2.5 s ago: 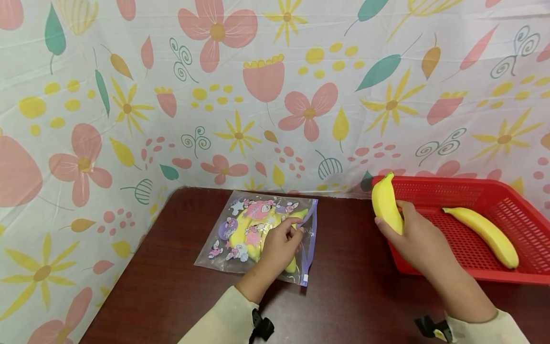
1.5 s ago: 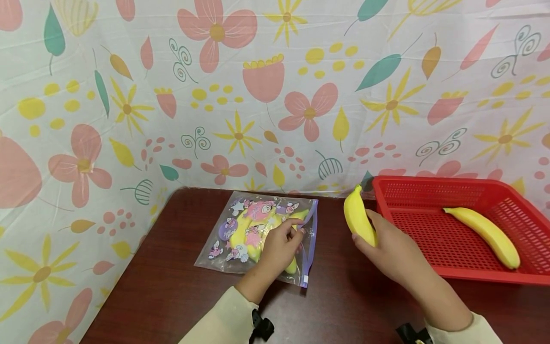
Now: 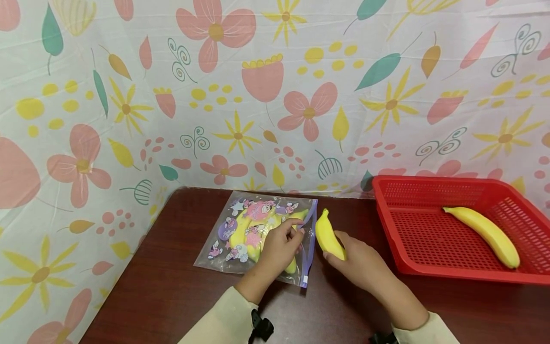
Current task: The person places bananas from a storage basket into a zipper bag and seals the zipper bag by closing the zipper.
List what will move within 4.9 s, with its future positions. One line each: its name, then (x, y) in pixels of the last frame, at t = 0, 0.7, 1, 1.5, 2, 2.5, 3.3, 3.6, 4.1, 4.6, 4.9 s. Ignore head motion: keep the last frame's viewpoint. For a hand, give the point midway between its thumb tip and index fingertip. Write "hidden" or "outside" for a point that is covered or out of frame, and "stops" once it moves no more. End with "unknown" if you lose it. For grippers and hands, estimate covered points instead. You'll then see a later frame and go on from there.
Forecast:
yellow banana: (328, 238) (316, 240) (314, 239) (313, 240) (311, 242) (309, 241) (307, 239) (305, 239) (299, 236) hidden hidden
right hand: (338, 245) (326, 248) (324, 245) (323, 245) (321, 241) (318, 240) (317, 237) (316, 238) (312, 241) (309, 242) (307, 242)

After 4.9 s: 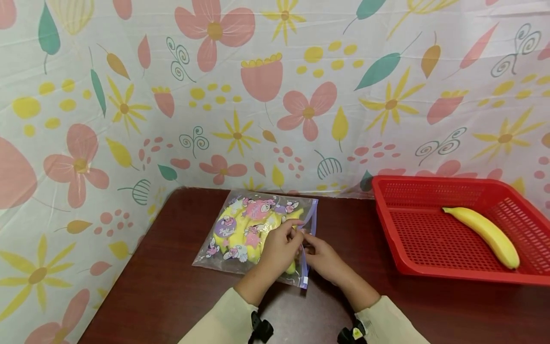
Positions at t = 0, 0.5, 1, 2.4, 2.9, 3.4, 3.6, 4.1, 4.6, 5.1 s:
right hand: (306, 242) (301, 244) (302, 246) (309, 240) (316, 238) (323, 237) (329, 233) (348, 228) (369, 223) (389, 220)

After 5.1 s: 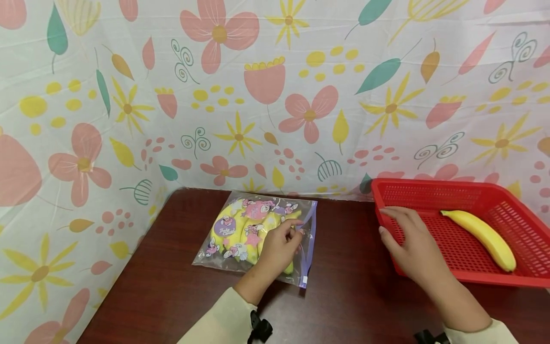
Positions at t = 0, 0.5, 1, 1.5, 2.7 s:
right hand: (388, 222) (409, 218) (428, 218) (452, 222) (487, 230)

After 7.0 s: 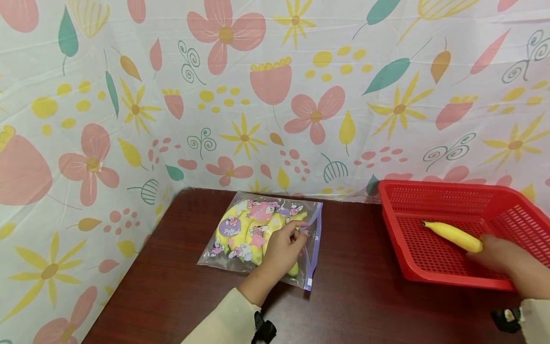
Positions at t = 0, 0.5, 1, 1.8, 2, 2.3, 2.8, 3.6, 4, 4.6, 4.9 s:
yellow banana: hidden hidden (467, 221) (476, 207) (468, 210) (460, 211) (446, 211) (424, 213) (414, 216) (396, 218) (387, 218)

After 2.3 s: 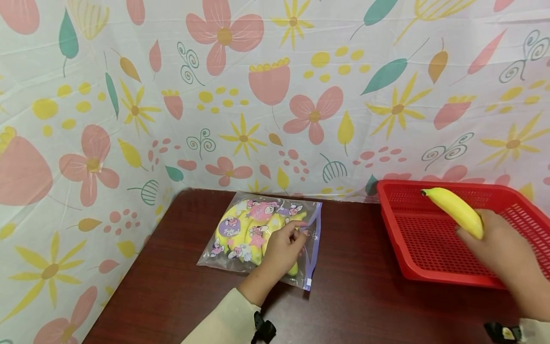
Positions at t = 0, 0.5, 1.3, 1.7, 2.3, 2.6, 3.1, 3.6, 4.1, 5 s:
yellow banana: (459, 210) (445, 210) (422, 213) (412, 215) (394, 217) (386, 218) (375, 221) (360, 226) (346, 233) (328, 236)
right hand: (475, 226) (461, 225) (439, 226) (430, 226) (414, 225) (407, 225) (395, 226) (382, 229) (369, 235) (349, 239)

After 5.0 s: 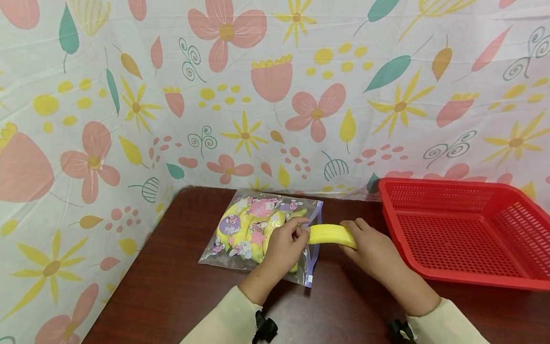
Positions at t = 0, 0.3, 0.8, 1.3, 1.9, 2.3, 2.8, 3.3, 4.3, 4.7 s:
yellow banana: (329, 234) (321, 235) (313, 235) (308, 231) (305, 225) (303, 220) (294, 217) (285, 216) hidden hidden
right hand: (350, 237) (341, 238) (329, 236) (322, 233) (319, 225) (321, 218) (316, 216) (314, 212) (309, 230) (309, 237)

